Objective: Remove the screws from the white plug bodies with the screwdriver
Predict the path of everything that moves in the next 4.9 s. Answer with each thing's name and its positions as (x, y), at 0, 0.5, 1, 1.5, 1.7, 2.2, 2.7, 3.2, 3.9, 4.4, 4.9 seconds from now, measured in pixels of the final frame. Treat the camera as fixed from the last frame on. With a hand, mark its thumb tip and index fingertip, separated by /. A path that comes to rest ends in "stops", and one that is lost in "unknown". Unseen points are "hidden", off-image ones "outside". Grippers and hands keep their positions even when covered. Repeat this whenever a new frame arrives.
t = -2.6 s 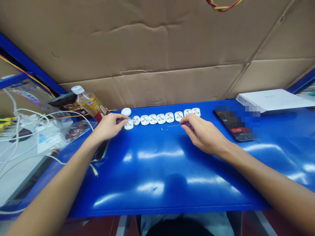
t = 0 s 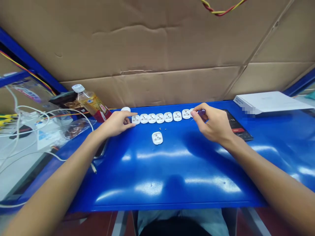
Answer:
red-handled screwdriver: (201, 114) (217, 103) (217, 100) (193, 120) (181, 135) (176, 133) (180, 132) (181, 131) stops
white plug body: (157, 138) (157, 138) (157, 138) (157, 138) (158, 138) (160, 139) (166, 140) stops
white plug body: (136, 119) (143, 118) (142, 119) (138, 120) stops
white plug body: (144, 119) (151, 117) (154, 117) stops
white plug body: (152, 118) (159, 117) (162, 117) stops
white plug body: (160, 118) (167, 117) (170, 117) stops
white plug body: (168, 117) (174, 116) (178, 116) stops
white plug body: (177, 116) (183, 115) (185, 115) stops
left hand: (137, 122)/(138, 115) (145, 122)/(146, 114) (143, 123)/(144, 114) (154, 134)/(156, 116) (160, 148)/(165, 130) (161, 146)/(165, 132) (167, 147)/(168, 132) stops
right hand: (192, 113)/(192, 114) (207, 104)/(208, 110) (210, 102)/(209, 106) (191, 117)/(192, 120) (181, 133)/(181, 135) (176, 138)/(174, 136) (177, 133)/(182, 137) (180, 135)/(176, 131) (180, 133)/(177, 129) (182, 135)/(177, 132) (181, 135)/(179, 128)

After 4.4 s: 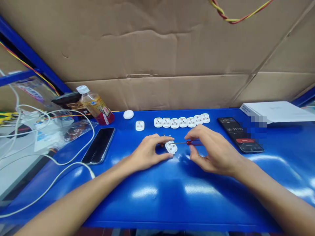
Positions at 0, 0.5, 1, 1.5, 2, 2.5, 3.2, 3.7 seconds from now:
left hand: (173, 156)/(175, 140) (173, 156)/(175, 140) (173, 157)/(175, 141) (173, 159)/(176, 142) (174, 159)/(176, 142) (175, 159)/(176, 143) (174, 159)/(176, 143) (171, 144)/(174, 140)
right hand: (191, 144)/(186, 141) (189, 144)/(187, 136) (190, 145)/(186, 140) (193, 148)/(189, 149) (193, 150)/(190, 151) (190, 147)/(185, 144) (191, 149)/(185, 148) (194, 146)/(187, 146)

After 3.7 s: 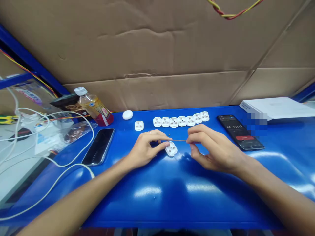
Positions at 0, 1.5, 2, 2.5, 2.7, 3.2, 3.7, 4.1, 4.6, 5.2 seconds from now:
left hand: (171, 143)/(173, 139) (164, 138)/(166, 129) (165, 139)/(167, 130) (168, 143)/(171, 134) (172, 151)/(174, 137) (172, 157)/(175, 142) (172, 156)/(174, 141) (172, 154)/(172, 141) stops

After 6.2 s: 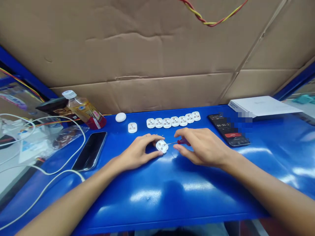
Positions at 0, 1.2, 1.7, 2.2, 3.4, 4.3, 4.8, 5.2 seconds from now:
red-handled screwdriver: (180, 142) (181, 142) (182, 141) (181, 141) (189, 140) (182, 134) (178, 132) (178, 131)
left hand: (163, 153)/(165, 140) (163, 155)/(166, 141) (163, 155)/(165, 142) (162, 155)/(165, 142) (163, 156)/(165, 144) (159, 143)/(163, 139) (155, 138)/(164, 137) (154, 135)/(162, 137)
right hand: (178, 144)/(176, 140) (179, 141)/(176, 139) (182, 142)/(178, 141) (180, 145)/(176, 141) (189, 143)/(184, 141) (183, 138)/(177, 134) (179, 136)/(174, 134) (180, 134)/(176, 132)

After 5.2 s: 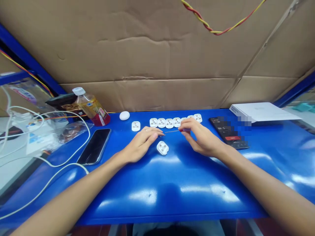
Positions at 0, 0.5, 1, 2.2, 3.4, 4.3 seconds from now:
red-handled screwdriver: (181, 130) (181, 143) stops
left hand: (158, 133)/(165, 136) (163, 156)/(166, 139) (164, 155)/(166, 142) stops
right hand: (183, 134)/(179, 131) (181, 144)/(180, 144) (180, 146)/(179, 146) (180, 146)/(180, 147) (178, 141)/(176, 139) (178, 143)/(175, 140)

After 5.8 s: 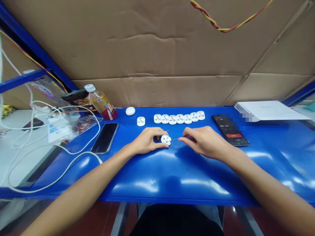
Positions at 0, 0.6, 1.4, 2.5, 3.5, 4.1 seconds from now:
right hand: (180, 140)/(184, 141) (183, 141)/(180, 137) stops

